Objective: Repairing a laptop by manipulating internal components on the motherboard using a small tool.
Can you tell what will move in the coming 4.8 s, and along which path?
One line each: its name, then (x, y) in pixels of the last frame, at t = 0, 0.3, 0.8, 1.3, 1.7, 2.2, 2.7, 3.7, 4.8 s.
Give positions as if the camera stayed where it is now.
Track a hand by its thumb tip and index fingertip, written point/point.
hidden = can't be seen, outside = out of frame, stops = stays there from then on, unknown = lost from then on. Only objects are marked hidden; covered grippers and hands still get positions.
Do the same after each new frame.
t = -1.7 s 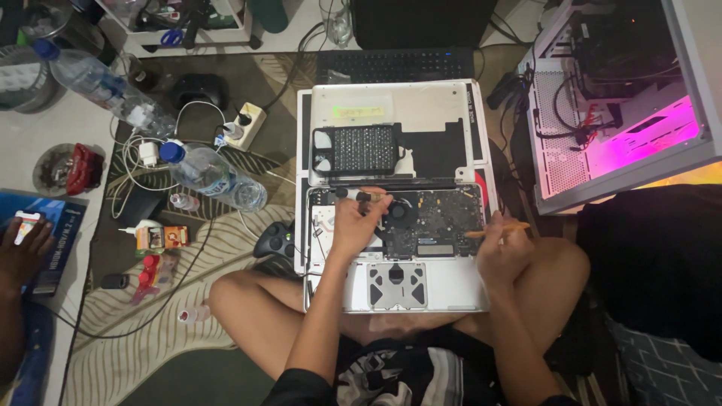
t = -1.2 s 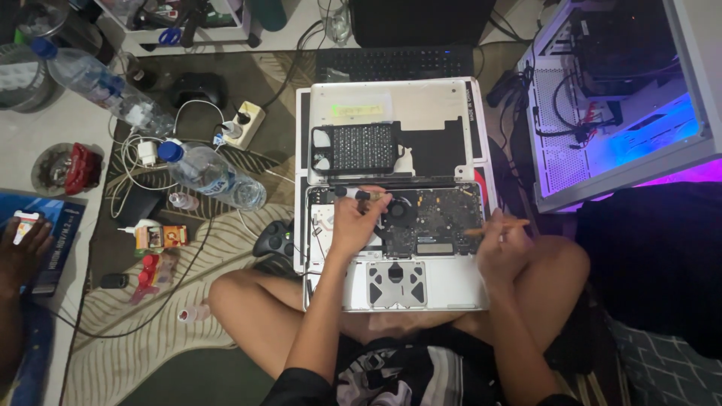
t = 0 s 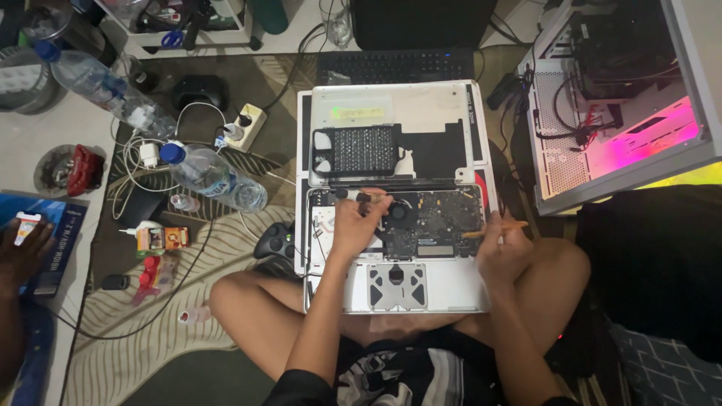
left hand: (392, 202)/(390, 215) (393, 199)/(390, 210) (390, 204)/(389, 200) (391, 204)/(390, 208) (392, 203)/(392, 211) (392, 200)/(390, 209) (393, 201)/(391, 202) stops

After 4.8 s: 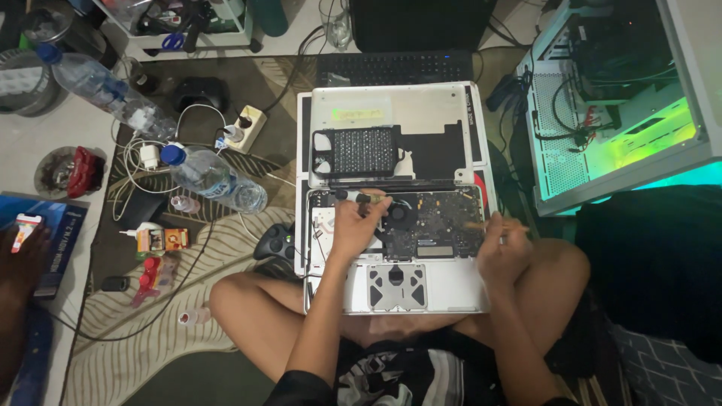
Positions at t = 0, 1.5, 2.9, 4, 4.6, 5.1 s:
small black and yellow screwdriver: (359, 197) (358, 198) (358, 198) (341, 202) stops
left hand: (392, 202)/(390, 202) (393, 202)/(390, 200) (392, 202)/(390, 206) (370, 203)/(370, 199) stops

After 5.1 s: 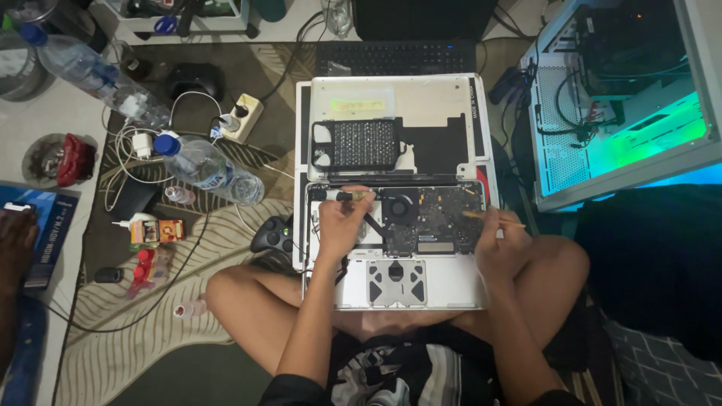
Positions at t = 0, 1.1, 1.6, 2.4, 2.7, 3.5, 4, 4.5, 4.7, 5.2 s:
small orange cleaning brush: (494, 220) (491, 229) (491, 228) (491, 227) (491, 227) (490, 228) (496, 227) (498, 228) (499, 230) (501, 234)
right hand: (494, 208)/(484, 221) (491, 210)/(482, 235) (489, 210)/(482, 230) (487, 211)/(480, 229) (488, 213)/(481, 230) (489, 212)/(481, 230) (497, 210)/(485, 227) (495, 216)/(486, 236) (498, 216)/(488, 232) (503, 220)/(492, 237)

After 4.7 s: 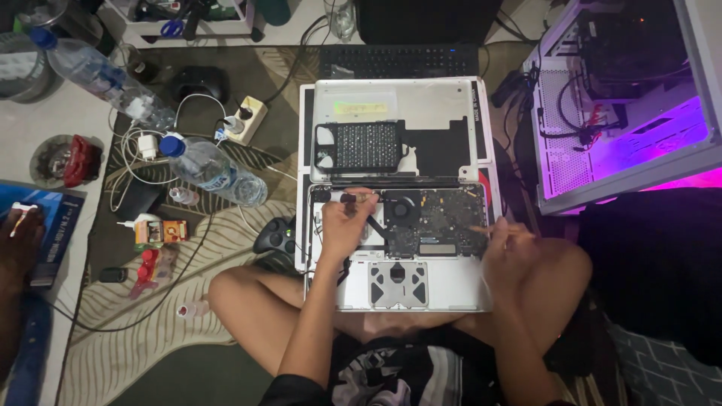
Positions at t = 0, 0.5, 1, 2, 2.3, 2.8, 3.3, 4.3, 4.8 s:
right hand: (501, 218)/(491, 234) (506, 222)/(495, 239) (509, 222)/(496, 240) (504, 223)/(489, 248) (499, 222)/(483, 248) stops

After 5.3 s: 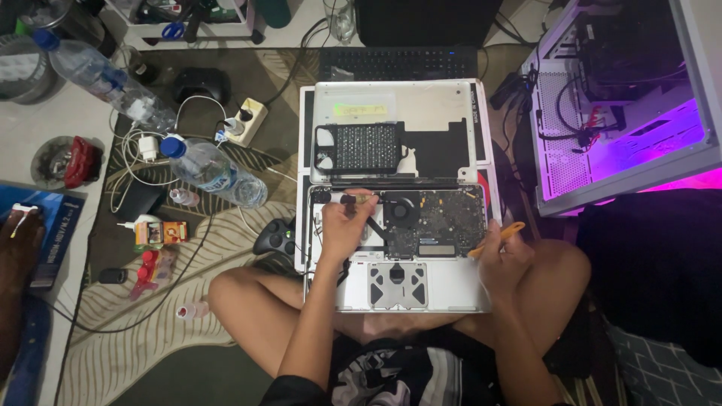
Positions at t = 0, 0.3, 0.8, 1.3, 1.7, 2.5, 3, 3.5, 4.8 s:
small orange cleaning brush: (496, 239) (500, 237) (484, 228) (487, 231) (487, 231) (488, 230) (497, 235) (504, 240) (505, 244)
right hand: (495, 221)/(482, 248) (501, 222)/(491, 238) (471, 226)/(470, 221) (483, 226)/(476, 226) (482, 224)/(475, 225) (483, 227)/(476, 225) (494, 227)/(483, 236) (502, 230)/(491, 244) (504, 233)/(489, 249)

